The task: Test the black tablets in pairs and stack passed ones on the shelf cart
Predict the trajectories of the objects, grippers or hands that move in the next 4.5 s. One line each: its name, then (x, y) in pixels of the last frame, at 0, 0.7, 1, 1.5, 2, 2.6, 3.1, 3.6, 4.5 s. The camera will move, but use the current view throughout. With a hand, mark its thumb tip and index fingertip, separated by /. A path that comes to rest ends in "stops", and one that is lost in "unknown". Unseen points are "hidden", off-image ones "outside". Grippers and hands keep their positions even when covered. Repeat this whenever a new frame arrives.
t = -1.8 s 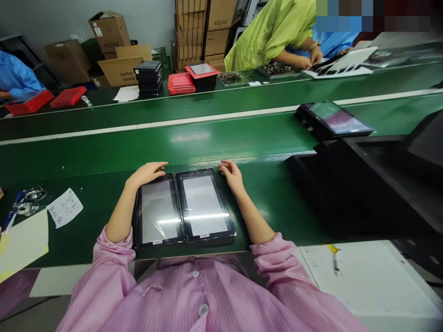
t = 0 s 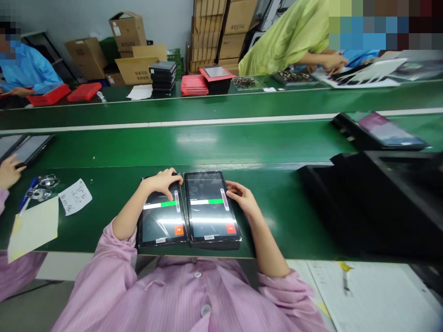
black tablet: (163, 209) (163, 209) (163, 209) (167, 185) stops
black tablet: (210, 207) (209, 208) (208, 205) (206, 182) stops
left hand: (172, 200)/(180, 186) (160, 251)/(175, 216) (153, 240)/(142, 214) (159, 214)/(140, 186) (142, 164)/(144, 162) (142, 170)/(140, 164) (155, 199)/(149, 167) (154, 204)/(151, 169) (174, 166)/(174, 158)
right hand: (225, 192)/(225, 183) (217, 244)/(232, 206) (213, 242)/(230, 221) (208, 213)/(225, 190) (237, 164)/(234, 164) (238, 166)/(236, 167) unknown

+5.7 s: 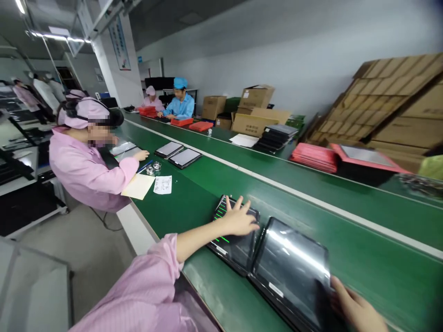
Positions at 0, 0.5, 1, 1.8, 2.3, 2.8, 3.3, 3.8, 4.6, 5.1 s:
black tablet: hidden hidden (300, 251) (241, 224) (283, 252) (311, 251) (318, 204) stops
black tablet: (169, 149) (169, 149) (169, 149) (169, 149) (169, 149) (169, 149) (169, 149) (169, 149) (169, 149) (199, 157)
black tablet: (185, 158) (185, 158) (185, 158) (185, 158) (185, 158) (185, 158) (185, 158) (185, 158) (219, 164) (223, 169)
left hand: (264, 229)/(259, 223) (219, 189)/(223, 190) (212, 190)/(222, 189) (213, 188)/(227, 190) (251, 206)/(258, 206) (272, 215)/(275, 216) (194, 179)/(193, 175) (190, 168)/(197, 167) (194, 169)/(200, 167) (198, 168)/(206, 167)

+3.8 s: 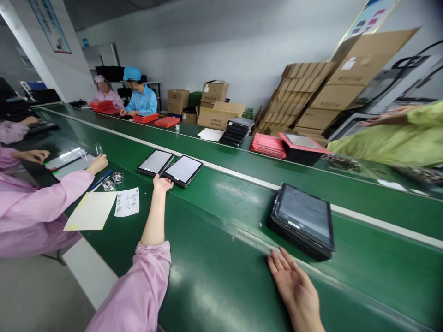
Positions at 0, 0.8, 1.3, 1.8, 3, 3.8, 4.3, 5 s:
black tablet: (156, 162) (156, 162) (164, 164) (186, 191) (202, 258) (211, 265) (210, 265) (211, 269)
black tablet: (183, 169) (189, 171) (194, 175) (222, 191) outside stops
left hand: (157, 174)/(165, 172) (162, 175)/(168, 172) (166, 174)/(175, 171) (210, 201)/(217, 200) outside (179, 301)/(177, 253) (169, 264)/(179, 242) (171, 264)/(180, 240)

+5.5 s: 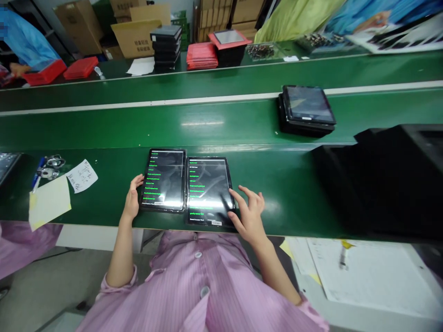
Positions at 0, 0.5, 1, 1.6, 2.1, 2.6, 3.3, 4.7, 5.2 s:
left hand: (132, 190)/(141, 175) (148, 160)/(146, 148) (176, 149)/(177, 153) (179, 152)/(175, 157) (177, 156)/(177, 155) (176, 153)/(177, 155) (183, 144)/(182, 154) (173, 152)/(177, 134) (166, 177)/(178, 145)
right hand: (228, 210)/(230, 190) (216, 205)/(214, 187) (220, 178)/(219, 165) (232, 156)/(220, 156) (224, 162)/(214, 166) (234, 156)/(221, 159) (228, 156)/(220, 158) (231, 156)/(218, 158) (216, 187)/(221, 149)

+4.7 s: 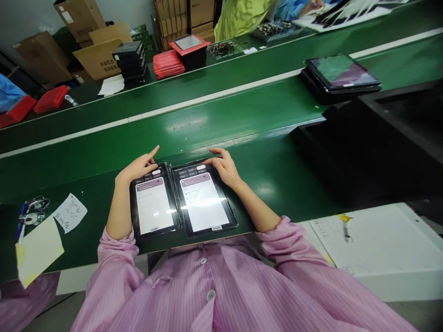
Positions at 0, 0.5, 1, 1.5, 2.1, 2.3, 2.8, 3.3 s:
left hand: (158, 167)/(158, 148) (157, 193)/(162, 159) (158, 175)/(159, 158) (160, 195)/(161, 161) (162, 195)/(166, 180) (163, 195)/(167, 181) (164, 194)/(167, 176) (161, 191)/(167, 177)
right hand: (213, 160)/(203, 163) (207, 192)/(204, 153) (224, 153)/(217, 149) (220, 181)/(213, 190) (213, 181)/(218, 176) (213, 181)/(217, 176) (213, 181)/(217, 174) (215, 179)/(216, 172)

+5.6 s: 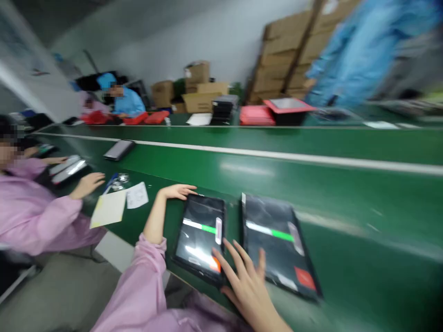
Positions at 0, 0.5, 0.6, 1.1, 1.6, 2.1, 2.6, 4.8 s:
black tablet: (201, 232) (205, 232) (206, 232) (208, 224) (208, 224) (208, 224) (208, 224) hidden
black tablet: (278, 243) (278, 243) (278, 243) (278, 243) (278, 243) (278, 243) (278, 243) (314, 249)
left hand: (187, 202)/(197, 189) (188, 201)/(197, 190) (189, 201)/(197, 191) (192, 194)/(190, 185) (188, 261)/(181, 239) (201, 250)/(190, 226) (234, 191)/(227, 189) unknown

